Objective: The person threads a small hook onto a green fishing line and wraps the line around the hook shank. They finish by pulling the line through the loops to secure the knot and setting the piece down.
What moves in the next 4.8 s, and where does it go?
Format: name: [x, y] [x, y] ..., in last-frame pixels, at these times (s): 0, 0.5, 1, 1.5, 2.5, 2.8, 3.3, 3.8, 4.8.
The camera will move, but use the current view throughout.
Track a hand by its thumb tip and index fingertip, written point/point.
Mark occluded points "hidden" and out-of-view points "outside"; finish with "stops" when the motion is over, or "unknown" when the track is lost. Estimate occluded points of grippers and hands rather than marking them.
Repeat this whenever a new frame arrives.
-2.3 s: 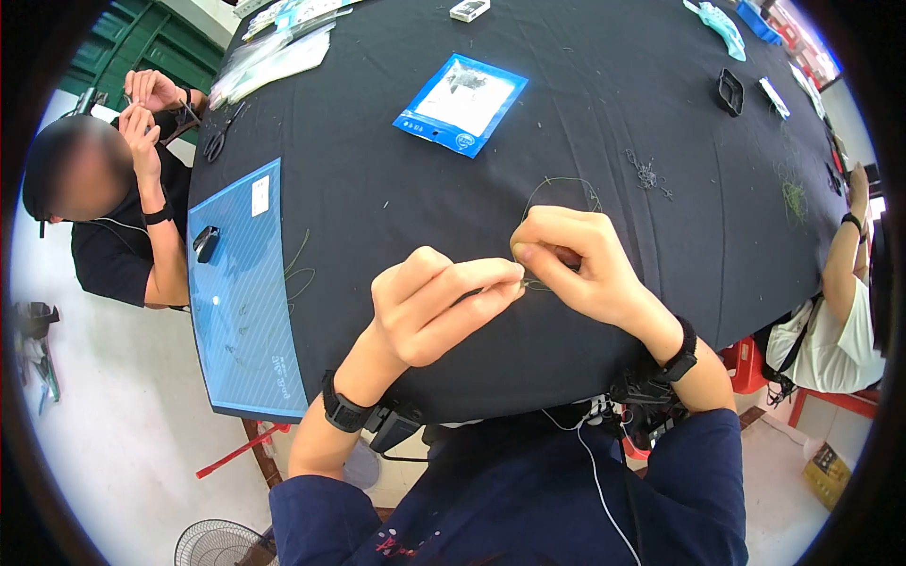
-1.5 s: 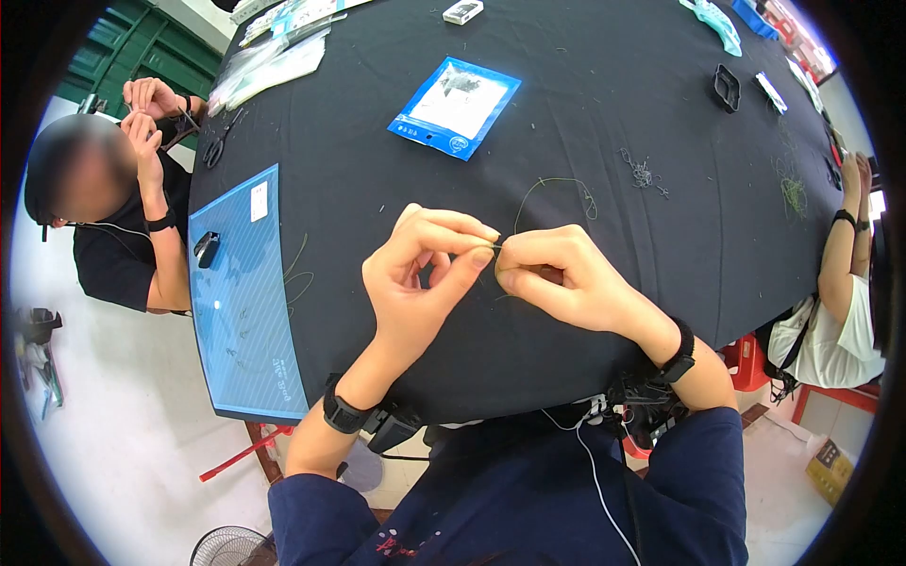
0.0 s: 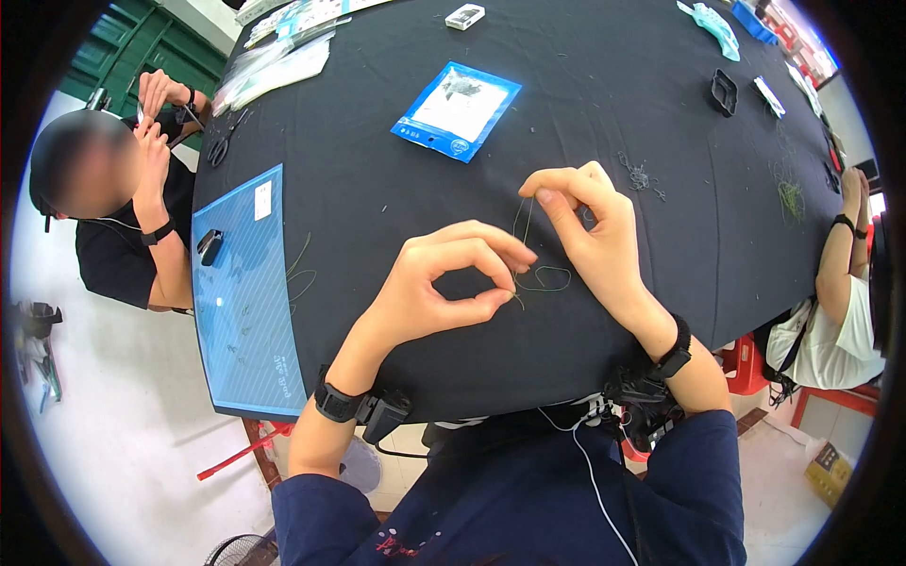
green fishing line: [524, 233] [493, 207] [500, 251] [500, 253] [509, 145] [535, 124] [466, 183] [511, 180] [505, 180]
small dark fishing hook: [514, 294] [490, 249] hidden hidden hidden hidden hidden [490, 257] hidden
left hand: [500, 295]/[503, 288] [478, 256]/[477, 252] [489, 257]/[488, 252] [494, 259]/[488, 251] [381, 189]/[374, 183] [364, 182]/[357, 177] [327, 177]/[318, 169] [483, 253]/[480, 245] [496, 269]/[492, 261]
right hand: [544, 197]/[532, 189] [542, 207]/[533, 194] [508, 255]/[504, 251] [509, 256]/[507, 252] [641, 138]/[644, 128] [707, 112]/[709, 110] [758, 120]/[754, 117] [507, 242]/[497, 245] [499, 282]/[505, 267]

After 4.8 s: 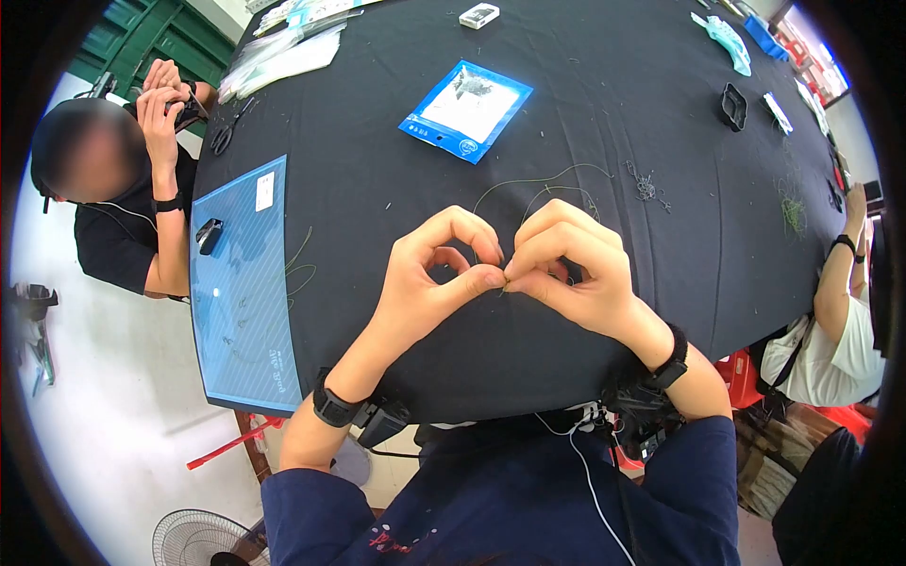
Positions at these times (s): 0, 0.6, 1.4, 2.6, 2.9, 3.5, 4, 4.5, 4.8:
green fishing line: [517, 181] [518, 180] [517, 179] [514, 181] [511, 182] [578, 224] [591, 278] [581, 275] [577, 282]
left hand: [504, 271]/[499, 262] [491, 257]/[490, 250] [488, 266]/[491, 265] [495, 275]/[491, 262] [492, 273]/[488, 265] [519, 305]/[520, 300] [534, 422]/[535, 422] [536, 389]/[536, 388] [522, 336]/[506, 343]
right hand: [506, 284]/[513, 270] [511, 274]/[532, 261] [509, 283]/[525, 266] [515, 278]/[528, 268] [514, 279]/[527, 269] [626, 151]/[633, 151] [650, 160]/[649, 154] [641, 177]/[644, 170] [641, 170]/[648, 166]

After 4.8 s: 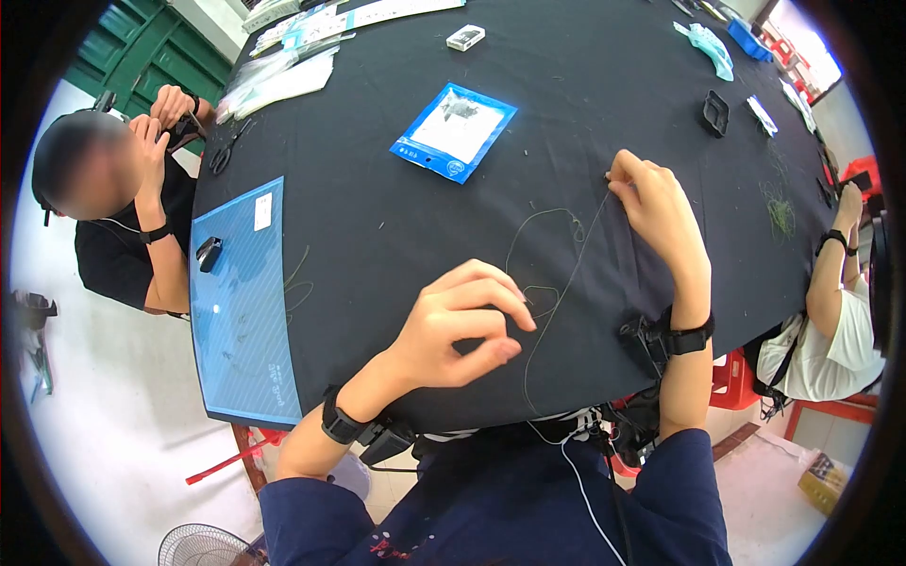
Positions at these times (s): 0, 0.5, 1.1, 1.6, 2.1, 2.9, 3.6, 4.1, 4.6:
green fishing line: [563, 293] [569, 292] [571, 291] [572, 289] [547, 316] [541, 326] [540, 331] [539, 334] [524, 332]
left hand: [509, 345]/[494, 352] [504, 307]/[494, 325] [375, 195]/[410, 242] [391, 196]/[421, 239] [482, 255]/[485, 236] [491, 267]/[491, 274] [497, 275]/[498, 279] [474, 248]/[500, 227] [479, 264]/[473, 262]
right hand: [622, 182]/[628, 178] [631, 157]/[634, 154] [617, 167]/[624, 166] [624, 154]/[628, 157] [529, 233]/[521, 233] [510, 259]/[506, 250] [510, 269]/[503, 260] [511, 250]/[511, 243] [498, 258]/[492, 257]

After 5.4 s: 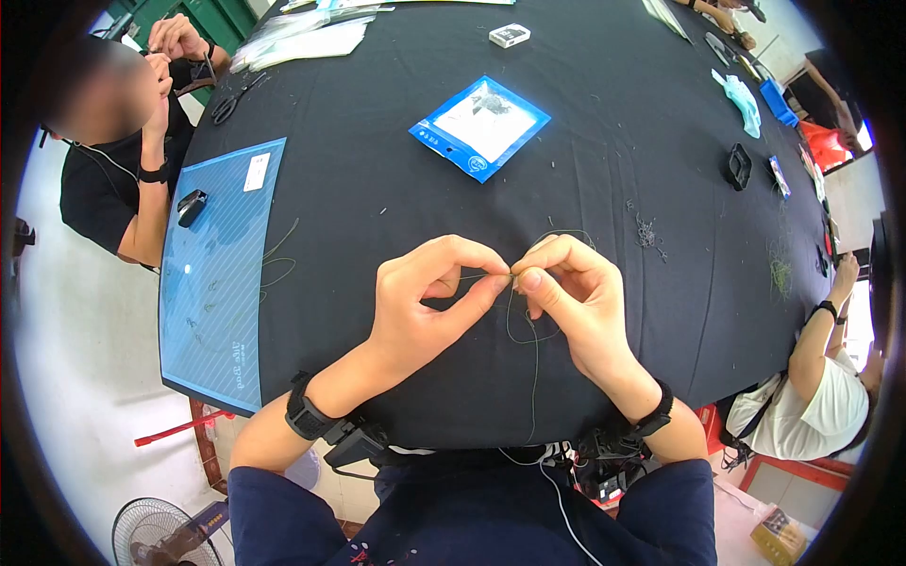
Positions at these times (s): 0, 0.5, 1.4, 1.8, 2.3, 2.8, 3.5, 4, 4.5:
green fishing line: [537, 354] [537, 354] [497, 257] [537, 287] [525, 301] [522, 290] [521, 289] [502, 288] [508, 290]
small dark fishing hook: hidden hidden [456, 215] [463, 219] [513, 295] [512, 293] [513, 294] [498, 268] [501, 273]
left hand: [490, 279]/[494, 268] [493, 281]/[495, 267] [447, 221]/[441, 214] [456, 228]/[450, 220] [491, 292]/[492, 291] [493, 295]/[488, 301] [492, 297]/[484, 305] [487, 276]/[477, 281] [491, 280]/[477, 284]
right hand: [526, 276]/[518, 272] [524, 279]/[519, 275] [631, 262]/[586, 295] [675, 221]/[657, 190] [574, 280]/[572, 249] [557, 296]/[556, 276] [547, 285]/[546, 271] [507, 321]/[515, 310] [523, 313]/[530, 306]

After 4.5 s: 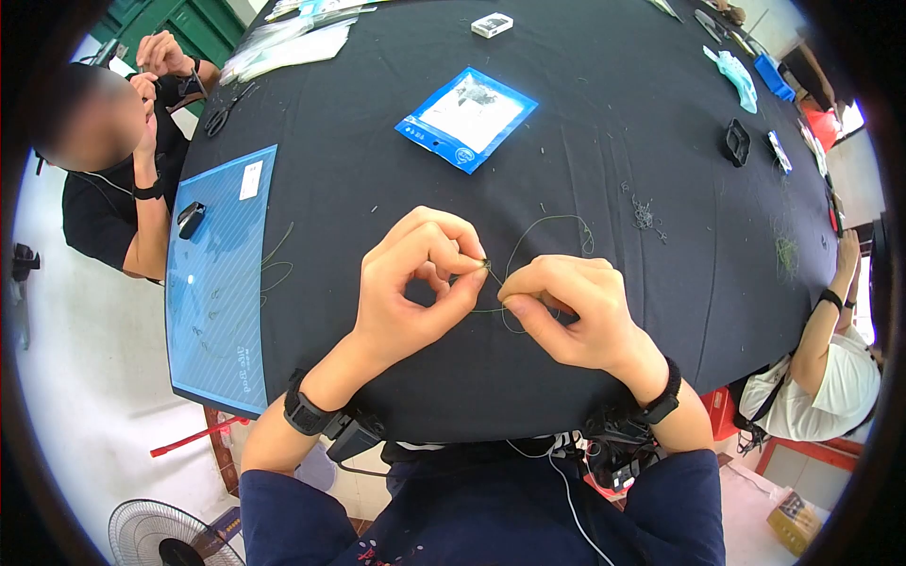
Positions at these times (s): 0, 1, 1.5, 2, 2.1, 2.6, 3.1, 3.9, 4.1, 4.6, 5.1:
green fishing line: [495, 280] [491, 283] [510, 295] [501, 290] [513, 288] [488, 284] [517, 314] [516, 311] [497, 288] [520, 306] [499, 300]
small dark fishing hook: [487, 263] [491, 261] [512, 298] [501, 281] [499, 278] [489, 262] [517, 323] [517, 314] [498, 278] [521, 322] [499, 282]
left hand: [478, 271]/[462, 275] [472, 267]/[471, 273] [488, 298]/[485, 304] [485, 286]/[477, 292] [494, 301]/[481, 307] [473, 271]/[465, 276] [495, 321]/[486, 324] [495, 311]/[481, 317] [479, 282]/[471, 290] [500, 319]/[485, 324] [477, 284]/[471, 290]
right hand: [513, 303]/[518, 295] [503, 316]/[505, 307] [512, 281]/[514, 277] [516, 286]/[515, 285] [524, 269]/[522, 269] [498, 316]/[504, 307] [508, 290]/[510, 283] [507, 289]/[509, 279] [502, 313]/[505, 303] [517, 281]/[516, 278] [506, 337]/[503, 334]

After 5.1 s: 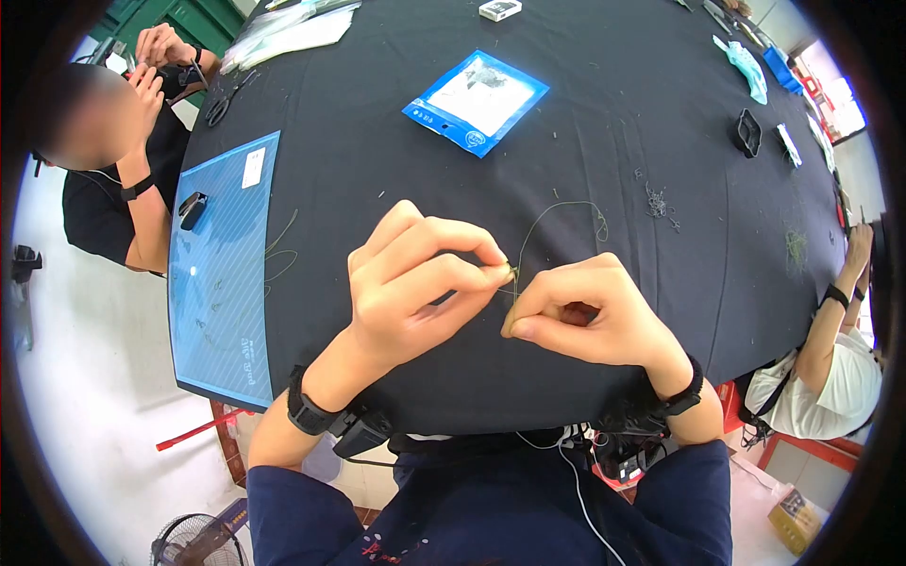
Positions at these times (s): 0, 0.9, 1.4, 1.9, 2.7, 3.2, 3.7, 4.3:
green fishing line: [514, 290] [513, 295] [538, 300] [503, 267] [491, 241] [536, 272] [492, 209] [513, 251]
small dark fishing hook: [514, 270] [514, 273] [539, 320] [505, 258] [483, 240] [538, 348] [509, 268] [511, 251]
left hand: [491, 273]/[485, 279] [486, 269]/[483, 278] [516, 314]/[511, 322] [492, 257]/[481, 252] [473, 240]/[472, 237] [520, 350]/[523, 341] [490, 272]/[491, 261] [498, 254]/[497, 248]
right hand: [520, 328]/[518, 325] [517, 339]/[517, 336] [533, 272]/[538, 274] [510, 298]/[517, 296] [544, 247]/[520, 237] [551, 232]/[530, 213] [550, 242]/[523, 255] [530, 257]/[541, 257]

